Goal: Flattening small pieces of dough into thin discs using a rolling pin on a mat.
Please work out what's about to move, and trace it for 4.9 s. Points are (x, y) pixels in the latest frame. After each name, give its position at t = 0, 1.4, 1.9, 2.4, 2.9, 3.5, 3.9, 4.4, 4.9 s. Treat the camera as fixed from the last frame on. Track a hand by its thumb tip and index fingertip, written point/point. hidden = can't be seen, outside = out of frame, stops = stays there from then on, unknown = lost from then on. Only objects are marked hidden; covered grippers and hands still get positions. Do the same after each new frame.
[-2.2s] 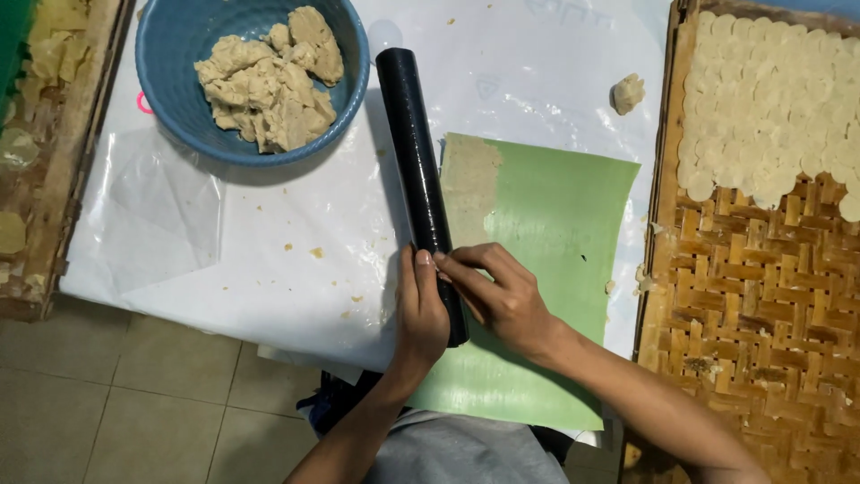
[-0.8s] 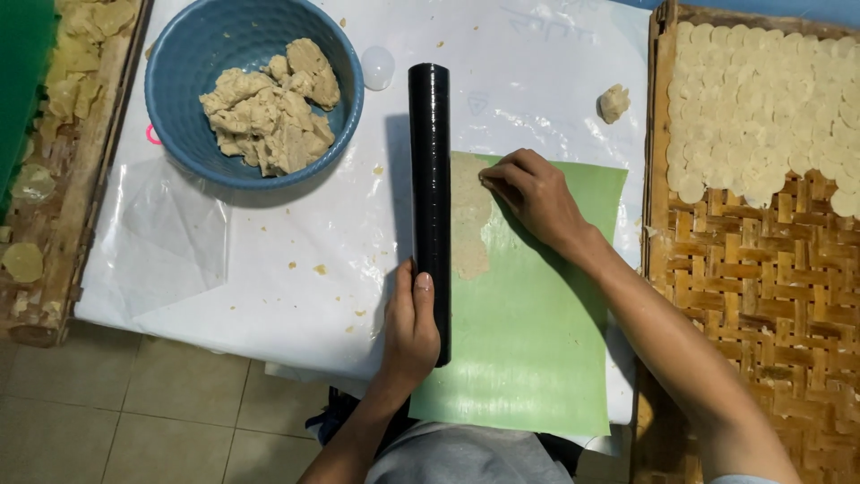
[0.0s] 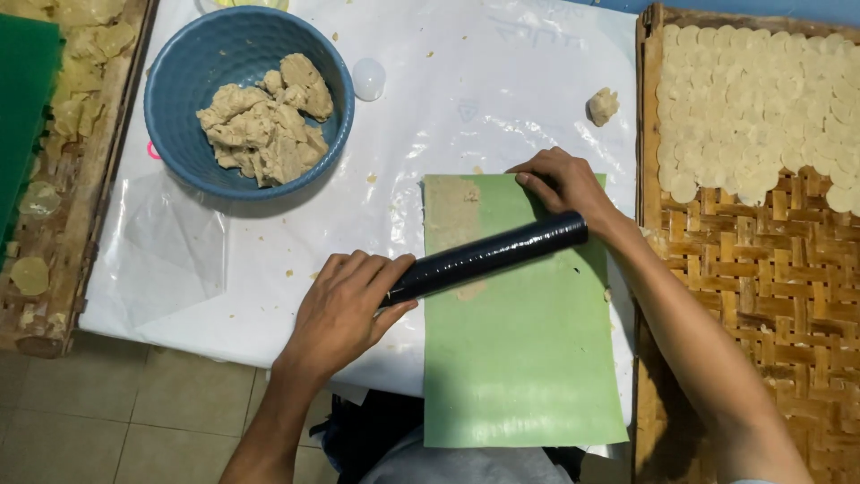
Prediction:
black rolling pin: (464, 263) (460, 182) (460, 155) (459, 128) (458, 125) (457, 123) (459, 121) (457, 123) (451, 112)
pinch of dough: hidden hidden hidden hidden hidden hidden (622, 124) (537, 134) (518, 156)
left hand: (410, 302)/(411, 259) (437, 149)/(410, 113) (432, 170)/(422, 138) (426, 133)/(414, 117) (422, 127)/(415, 115) (422, 124)/(414, 113) (422, 122)/(415, 113) (431, 139)/(409, 111) (428, 131)/(404, 127)
right hand: (521, 177)/(516, 175) (468, 125)/(483, 87) (526, 36)/(510, 22) (581, 103)/(614, 99) (618, 103)/(620, 93) (621, 119)/(619, 110) (619, 132)/(621, 121) (533, 139)/(536, 120) (456, 136)/(453, 114)

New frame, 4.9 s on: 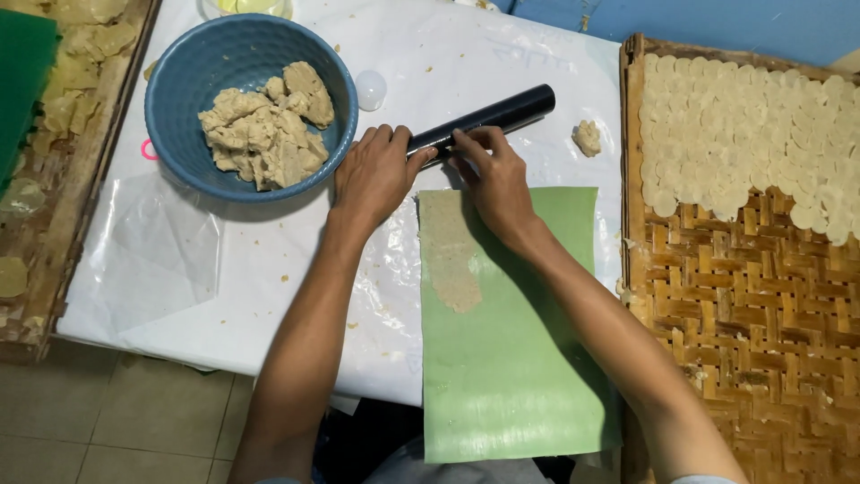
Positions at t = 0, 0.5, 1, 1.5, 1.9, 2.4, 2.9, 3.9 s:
black rolling pin: (449, 136) (450, 136) (450, 137) (451, 137) (450, 136) (455, 139) (487, 166) (475, 208)
pinch of dough: (511, 179) (494, 200) (482, 212) (479, 213) (476, 214) (471, 222) (468, 221) hidden
left hand: (427, 152)/(403, 148) (427, 150)/(402, 149) (429, 152)/(403, 149) (430, 153)/(404, 149) (428, 153)/(403, 150) (429, 162)/(405, 151) (445, 204)/(424, 172) (467, 191)/(437, 160)
right hand: (454, 158)/(452, 137) (491, 205)/(486, 193) (489, 214)/(484, 204) (485, 219)/(473, 203) (487, 216)/(481, 211) (478, 242)/(474, 232) (494, 252)/(476, 221) (495, 188)/(496, 158)

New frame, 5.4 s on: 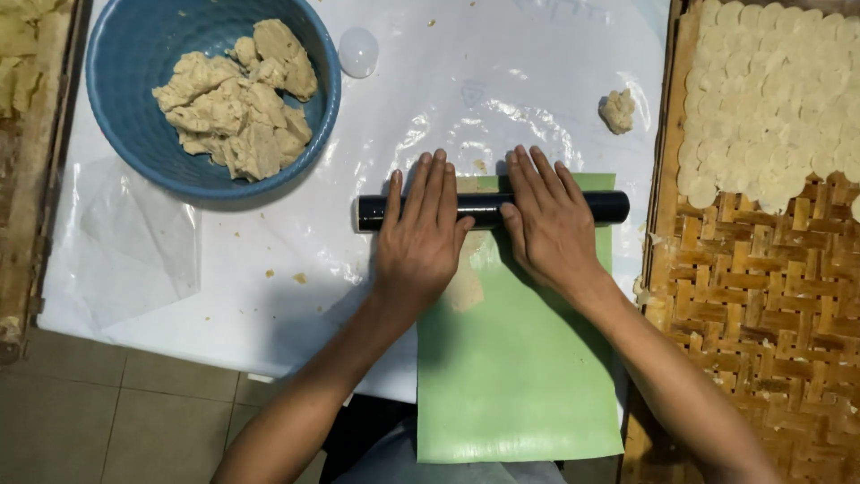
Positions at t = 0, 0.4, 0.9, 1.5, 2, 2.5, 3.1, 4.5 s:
black rolling pin: (492, 211) (487, 182) (488, 157) (491, 121) (492, 109) (494, 115) (503, 126) (501, 198)
left hand: (478, 213)/(452, 164) (461, 149)/(446, 106) (472, 96)/(452, 87) (454, 94)/(439, 112) (454, 75)/(434, 98) (458, 81)/(435, 104) (466, 153)/(457, 107) (462, 213)/(481, 183)
right hand: (500, 202)/(506, 153) (501, 127)/(510, 81) (523, 44)/(535, 20) (494, 146)/(498, 109) (474, 125)/(454, 109) (519, 196)/(524, 186) (534, 215)/(513, 183) (540, 194)/(538, 161)

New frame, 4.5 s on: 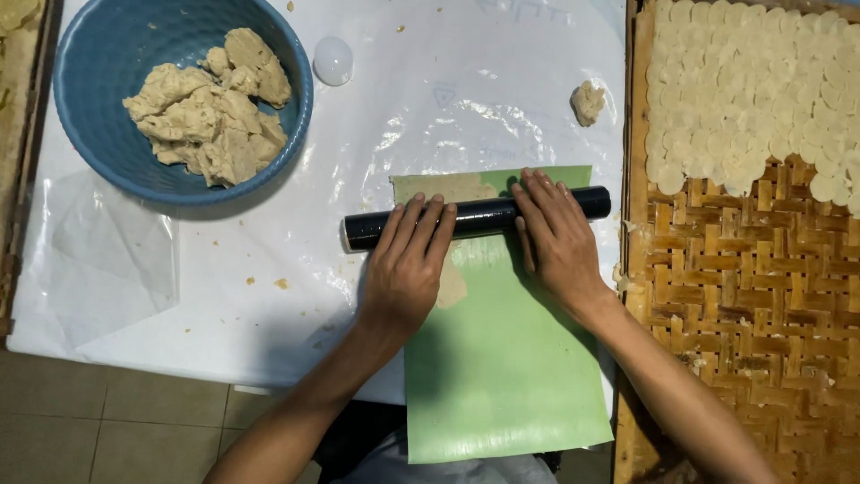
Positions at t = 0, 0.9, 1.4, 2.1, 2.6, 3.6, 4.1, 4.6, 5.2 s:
black rolling pin: (477, 218) (482, 223) (486, 247) (478, 262) (481, 260) (481, 265) (483, 277) (477, 269) (469, 230)
small lump of dough: (587, 102) (587, 102) (602, 93) (586, 82) (625, 94) stops
small scrap of dough: hidden hidden hidden hidden (587, 120) (502, 180) (528, 185) (535, 183) hidden
left hand: (439, 234)/(456, 204) (468, 266)/(458, 207) (464, 285)/(459, 236) (460, 303)/(449, 255) (458, 297)/(457, 253) (456, 299)/(456, 254) (457, 297)/(459, 259) (440, 276)/(457, 252) (458, 241)/(434, 193)
right hand: (515, 212)/(510, 181) (508, 237)/(520, 184) (593, 105)/(625, 80) (614, 104)/(604, 71) (567, 120)/(578, 127) (499, 189)/(504, 178) (517, 192)/(526, 185) (522, 194)/(526, 186) (494, 176)/(487, 169)

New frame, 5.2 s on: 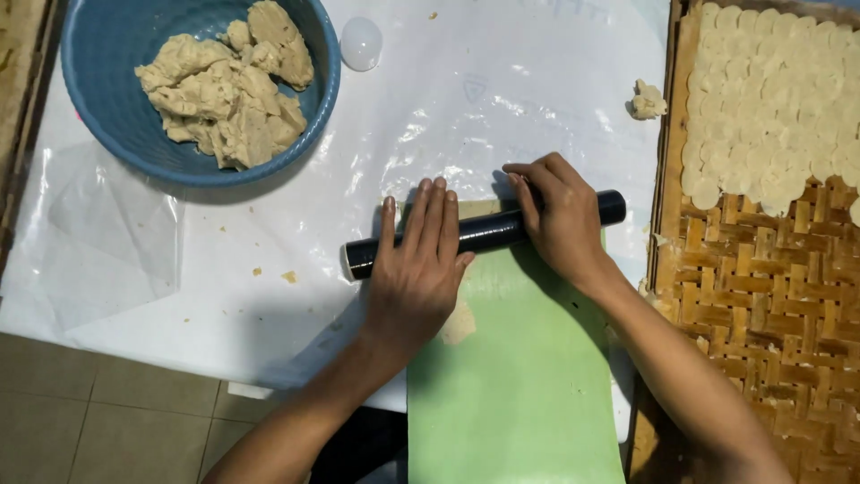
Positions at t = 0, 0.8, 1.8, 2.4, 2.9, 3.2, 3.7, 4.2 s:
black rolling pin: (485, 233) (481, 171) (478, 139) (496, 161) (497, 233) (479, 207) (482, 210) (484, 163)
left hand: (476, 244)/(454, 191) (480, 185)/(462, 153) (457, 117)/(447, 123) (469, 193)/(468, 139) (484, 249)/(478, 212) (478, 194)/(439, 155) (482, 203)/(444, 157) (473, 116)/(435, 76)
right hand: (513, 178)/(505, 170) (522, 28)/(528, 16) (536, 190)/(539, 181) (547, 220)/(543, 198) (535, 177)/(539, 150) (522, 122)/(532, 90) (529, 131)/(538, 104) (539, 36)/(545, 19)

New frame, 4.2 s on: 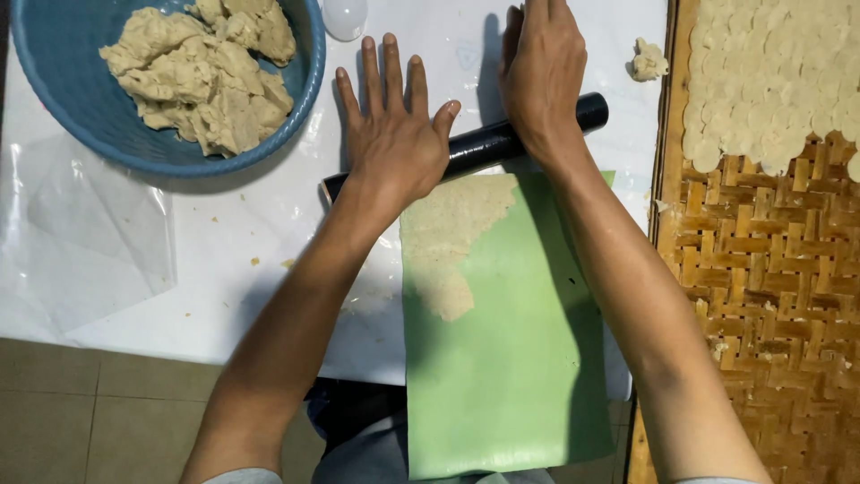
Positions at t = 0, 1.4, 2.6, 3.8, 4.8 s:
black rolling pin: (465, 152) (456, 118) (460, 113) (484, 135) (478, 235)
left hand: (451, 103)/(411, 60) (416, 108)/(402, 105) (414, 103)/(400, 108) (446, 164)/(458, 110) (479, 258)/(457, 196)
right hand: (518, 14)/outside (532, 109)/(546, 85) (482, 162)/(477, 141) (645, 163)/(644, 140) (526, 238)/(538, 185)

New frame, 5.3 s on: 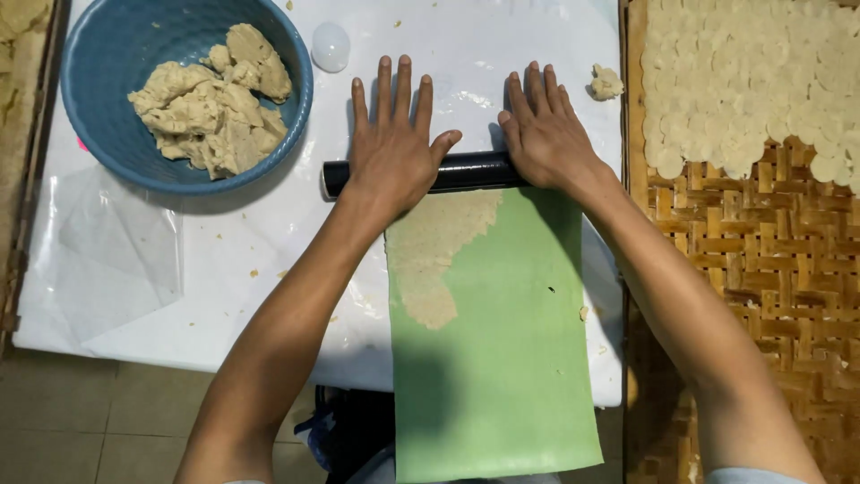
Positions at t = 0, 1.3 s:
black rolling pin: (457, 172) (451, 147)
left hand: (456, 129)/(422, 78) (434, 169)/(424, 129)
right hand: (504, 112)/(516, 75) (494, 223)/(485, 216)

